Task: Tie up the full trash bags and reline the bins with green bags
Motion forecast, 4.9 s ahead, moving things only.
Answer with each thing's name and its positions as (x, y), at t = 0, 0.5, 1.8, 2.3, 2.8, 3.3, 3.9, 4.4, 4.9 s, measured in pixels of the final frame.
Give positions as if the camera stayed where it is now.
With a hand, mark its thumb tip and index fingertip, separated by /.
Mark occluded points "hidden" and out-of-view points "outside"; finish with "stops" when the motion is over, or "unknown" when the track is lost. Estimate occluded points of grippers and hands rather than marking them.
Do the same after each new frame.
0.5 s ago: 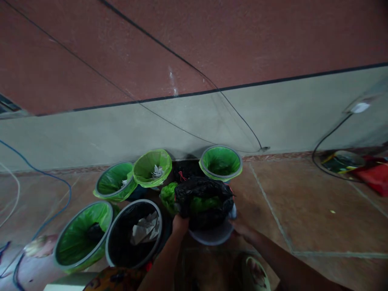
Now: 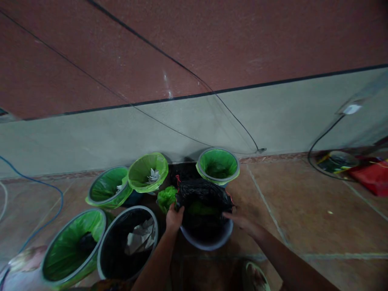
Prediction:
black trash bag with red drawstring: (204, 207) (202, 209) (202, 221) (196, 229) (201, 222) stops
left hand: (181, 207)/(176, 204) (174, 199)/(175, 204) (197, 194)/(200, 197) (197, 192)/(196, 177) (196, 203)/(202, 208) (193, 199)/(197, 203) (203, 218)/(211, 223) (205, 205)/(206, 216) (199, 211)/(205, 211)
right hand: (223, 212)/(222, 206) (232, 197)/(228, 199) (211, 191)/(210, 194) (187, 206)/(183, 209) (202, 188)/(202, 194) (203, 210)/(207, 219) (201, 206)/(206, 216) (206, 204)/(205, 201) (207, 215)/(209, 222)

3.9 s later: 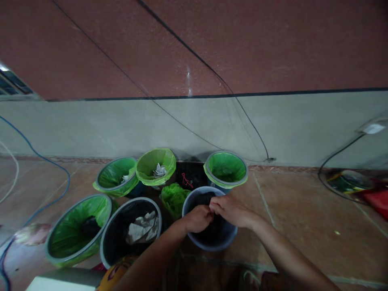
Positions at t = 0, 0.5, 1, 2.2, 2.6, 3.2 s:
left hand: (211, 217)/(218, 223) (214, 205)/(214, 216) (207, 210)/(213, 211) (197, 206)/(201, 208) (207, 199)/(208, 204) (210, 203)/(211, 212)
right hand: (211, 205)/(215, 215) (215, 204)/(213, 201) (215, 215)/(216, 222) (230, 205)/(224, 207) (217, 203)/(214, 207) (214, 200)/(206, 199)

